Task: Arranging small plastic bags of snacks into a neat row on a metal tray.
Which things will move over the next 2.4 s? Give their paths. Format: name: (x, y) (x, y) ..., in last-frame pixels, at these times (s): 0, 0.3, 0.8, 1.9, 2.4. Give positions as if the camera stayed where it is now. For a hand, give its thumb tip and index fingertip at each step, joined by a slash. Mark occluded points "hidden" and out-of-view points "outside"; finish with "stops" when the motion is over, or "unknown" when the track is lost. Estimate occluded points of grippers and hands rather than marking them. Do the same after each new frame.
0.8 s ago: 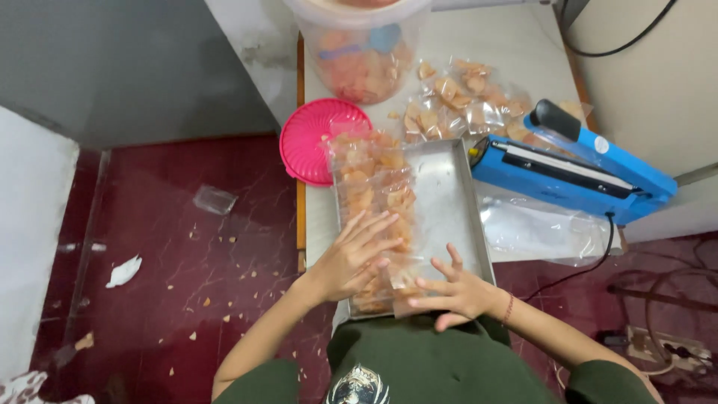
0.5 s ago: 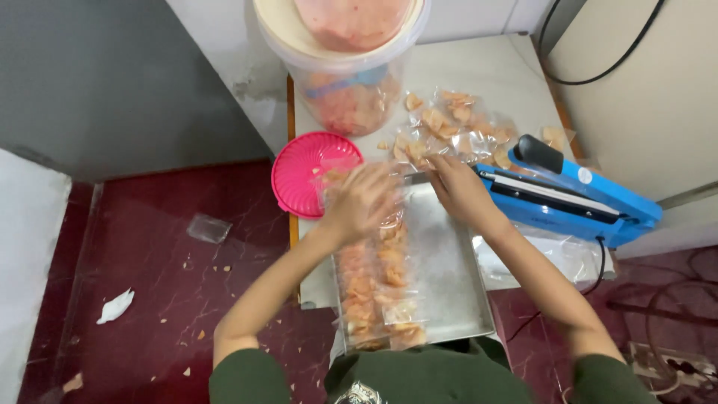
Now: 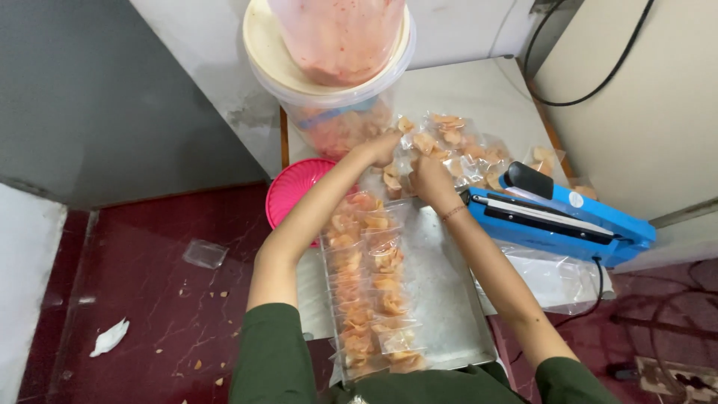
small clear bag of orange chips: (393, 176) (393, 178) (401, 154) (417, 207) (421, 219)
small clear bag of orange chips: (425, 176) (428, 168) (416, 195) (423, 227) hidden
left hand: (387, 158)/(402, 137) (394, 172)/(401, 136) (410, 136)/(409, 132) (430, 184)/(428, 185) (408, 199)/(399, 183)
right hand: (412, 174)/(417, 172) (445, 174)/(437, 157) (421, 208)/(419, 197) (426, 228)/(433, 191) (428, 232)/(431, 222)

